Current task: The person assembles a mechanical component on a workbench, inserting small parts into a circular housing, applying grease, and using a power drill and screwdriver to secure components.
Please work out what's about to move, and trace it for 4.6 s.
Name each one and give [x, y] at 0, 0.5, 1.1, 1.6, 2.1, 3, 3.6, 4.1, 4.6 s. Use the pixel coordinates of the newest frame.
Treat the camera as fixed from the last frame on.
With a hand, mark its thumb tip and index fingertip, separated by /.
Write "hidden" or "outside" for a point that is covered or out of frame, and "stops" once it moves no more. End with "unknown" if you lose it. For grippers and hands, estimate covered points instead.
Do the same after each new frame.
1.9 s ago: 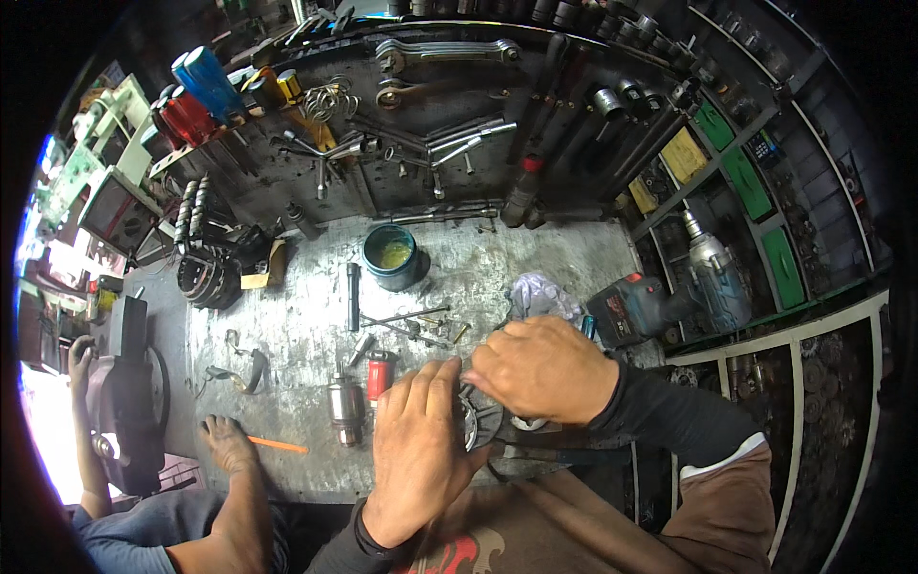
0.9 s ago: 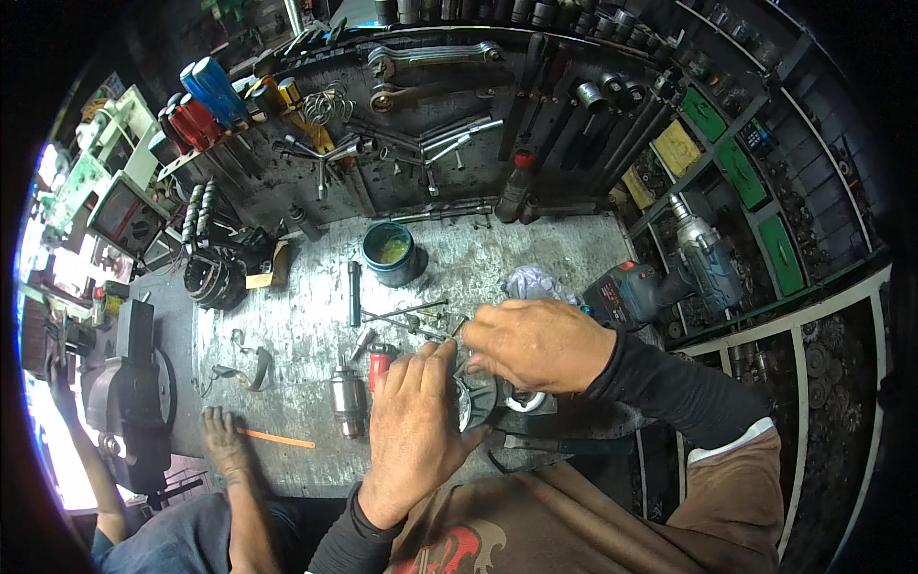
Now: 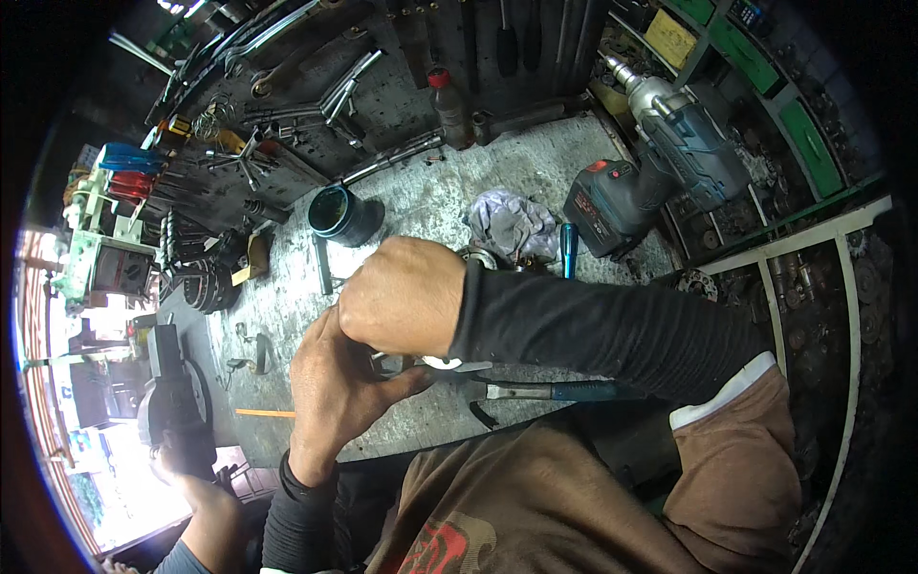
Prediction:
left hand: [423, 374]/[377, 323] [401, 369]/[364, 308] [414, 371]/[361, 296] [420, 370]/[366, 313] [418, 373]/[361, 292] [332, 318]/[353, 323] [329, 324]/[350, 336] [325, 321]/[352, 325] [336, 315]/[355, 326]
right hand: [373, 324]/[371, 308] [378, 323]/[382, 308] [380, 316]/[372, 295] [381, 313]/[375, 290] [369, 321]/[372, 297] [394, 373]/[361, 301] [378, 333]/[387, 311] [643, 199]/[653, 171] [638, 182]/[650, 156]

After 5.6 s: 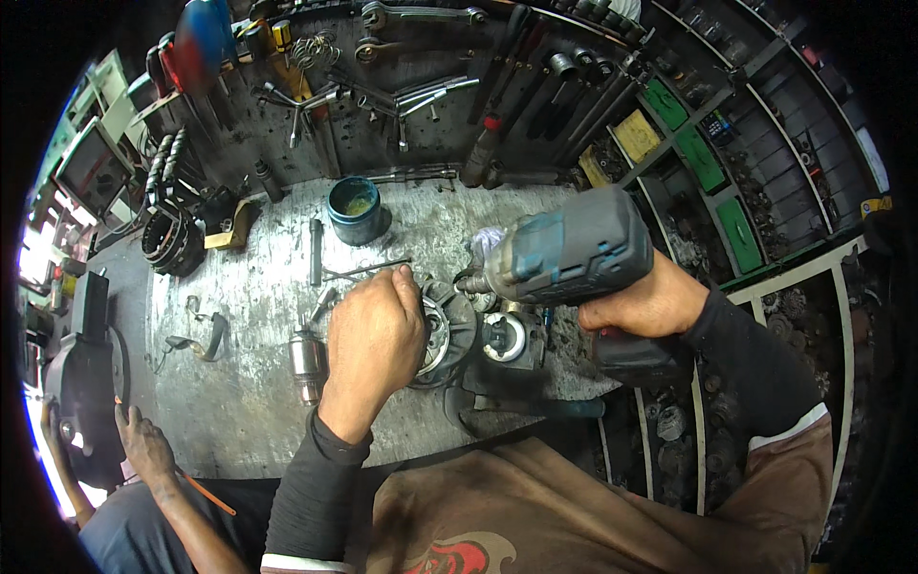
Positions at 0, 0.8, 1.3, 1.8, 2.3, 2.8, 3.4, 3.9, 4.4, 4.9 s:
blue and black cordless impact wrench: [591, 270] [529, 237] [521, 238] [522, 235] [522, 232] [521, 231] [520, 234] [519, 235] [515, 240] [576, 204]
left hand: [405, 272]/[396, 300] [409, 274]/[390, 281] [407, 273]/[391, 278] [401, 274]/[395, 296] [394, 274]/[391, 300] [388, 273]/[384, 274] [394, 274]/[387, 270] [391, 272]/[385, 274] [391, 275]/[387, 276] [407, 280]/[398, 257]
right hand: [582, 322]/[565, 287] [577, 286]/[482, 258] [565, 287]/[469, 270] [551, 285]/[460, 273] [513, 270]/[426, 264] [520, 269]/[439, 264] [534, 278]/[457, 269] [502, 258]/[457, 254] [541, 260]/[526, 253] [586, 259]/[558, 223]

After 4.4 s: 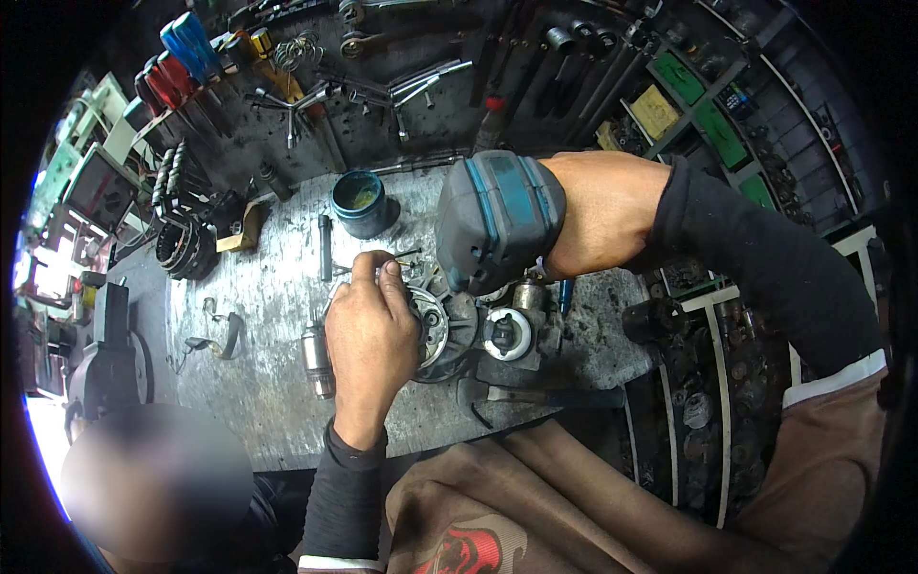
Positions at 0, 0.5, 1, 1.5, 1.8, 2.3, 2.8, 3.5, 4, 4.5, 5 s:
gray metal starter motor housing: [453, 330] [449, 328] [434, 341] [425, 311] [429, 311] [435, 341] [425, 345] [428, 395] [436, 401] stops
blue and black cordless impact wrench: [505, 227] [574, 184] [632, 181] [615, 174] [623, 169] stops
left hand: [389, 268]/[387, 270] [403, 274]/[395, 250] [362, 314]/[372, 315] [383, 328]/[373, 323] [378, 322]/[379, 320] [353, 335]/[380, 324] [359, 321]/[377, 330] [359, 406]/[378, 394] [397, 441]/[390, 371] [418, 442]/[397, 377] [412, 439]/[395, 382]
right hand: [540, 247]/[526, 239] [592, 243]/[561, 205] [623, 184]/[615, 170] [650, 185]/[636, 165] [655, 195]/[659, 188] [602, 466]/[593, 464] [521, 310]/[502, 333] [499, 324]/[502, 363] [492, 323]/[480, 346] [444, 260]/[441, 259] [429, 276]/[419, 266]

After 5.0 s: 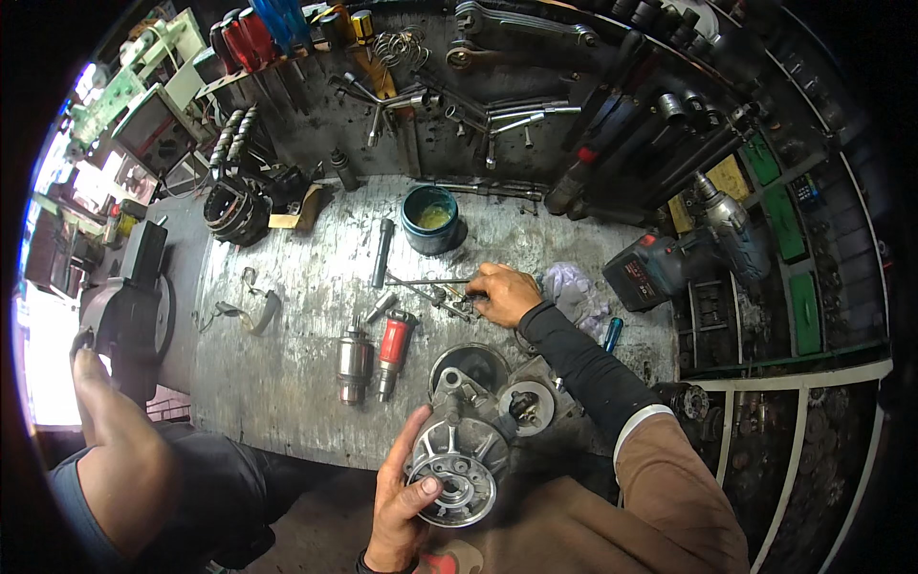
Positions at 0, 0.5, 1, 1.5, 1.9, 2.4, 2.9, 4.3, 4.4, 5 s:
gray metal starter motor housing: [466, 446] [465, 442] [464, 435] [475, 432] [471, 424] [472, 426] [473, 427] [481, 433] stops
small metal bolt: hidden hidden [521, 271] [521, 456] [474, 454] [483, 449] [481, 451] [583, 333] [564, 291] [565, 342]
left hand: [438, 483]/[428, 414] [429, 476]/[421, 413] [434, 474]/[419, 410] [451, 487]/[426, 409] [462, 490]/[428, 408] [467, 488]/[429, 408] [467, 489]/[427, 409] [470, 494]/[425, 411] [465, 497]/[428, 414] [458, 508]/[420, 423]
right hand: [478, 305]/[472, 292] [480, 311]/[487, 298] [522, 284]/[522, 272] [534, 461]/[535, 433] [480, 468]/[492, 451] [491, 460]/[498, 443] [494, 468]/[492, 451] [571, 348]/[574, 326] [556, 304]/[555, 289] [480, 308]/[482, 301]

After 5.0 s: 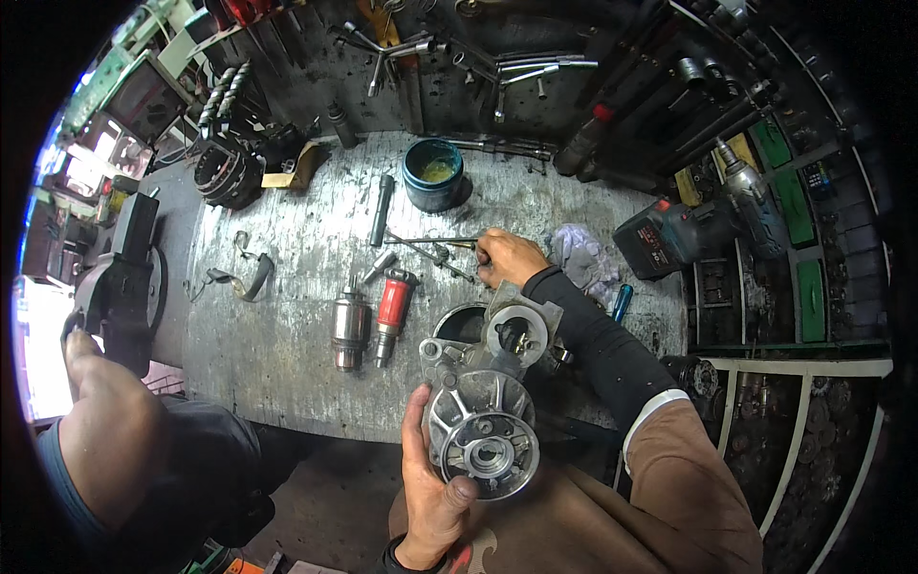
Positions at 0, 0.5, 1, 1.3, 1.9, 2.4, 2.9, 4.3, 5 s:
small metal bolt: [580, 304] [580, 366] [499, 420] [496, 418] [497, 414] hidden hidden hidden [523, 415]
left hand: [464, 487]/[420, 390] [461, 473]/[426, 378] [466, 465]/[429, 373] [470, 462]/[428, 371] [471, 465]/[428, 373] [472, 466]/[428, 372] [471, 458]/[427, 370] [453, 451]/[435, 368] [458, 452]/[434, 368]
right hand: [484, 270]/[486, 262] [579, 378]/[585, 359] [525, 431]/[508, 429] [521, 434]/[504, 431] [530, 429]/[512, 422] [514, 401]/[498, 382] [529, 413]/[510, 406] [529, 437]/[503, 427] [542, 417]/[536, 403]

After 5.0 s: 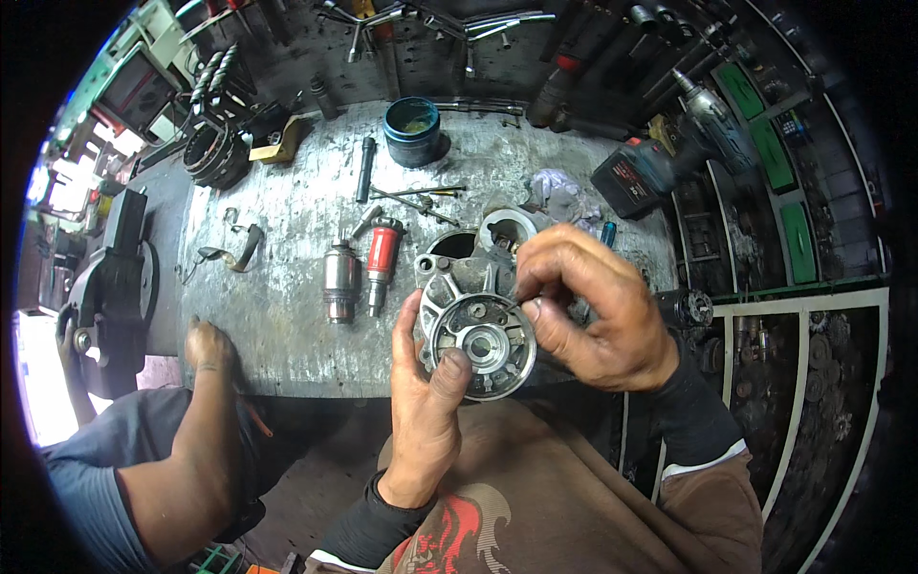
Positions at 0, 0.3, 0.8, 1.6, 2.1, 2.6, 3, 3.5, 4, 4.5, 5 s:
small metal bolt: [518, 303] [520, 300] [510, 304] [510, 318] [511, 308] [526, 310] [509, 317] [506, 319] [507, 318] hidden hidden
left hand: [455, 351]/[425, 294] [451, 355]/[427, 295] [478, 366]/[423, 303] [482, 384]/[427, 300] [505, 376]/[431, 300] [519, 379]/[436, 303] [516, 379]/[437, 303] [517, 377]/[438, 301] [513, 374]/[435, 299] [489, 370]/[419, 298] [469, 372]/[414, 296]
right hand: [537, 305]/[529, 286] [538, 307]/[537, 287] [519, 308]/[533, 303] [510, 326]/[526, 323] [519, 316]/[533, 303] [531, 317]/[540, 305] [525, 330]/[526, 313] [523, 348]/[516, 320] [529, 342]/[517, 309] [526, 340]/[525, 309] [615, 291]/[614, 278]

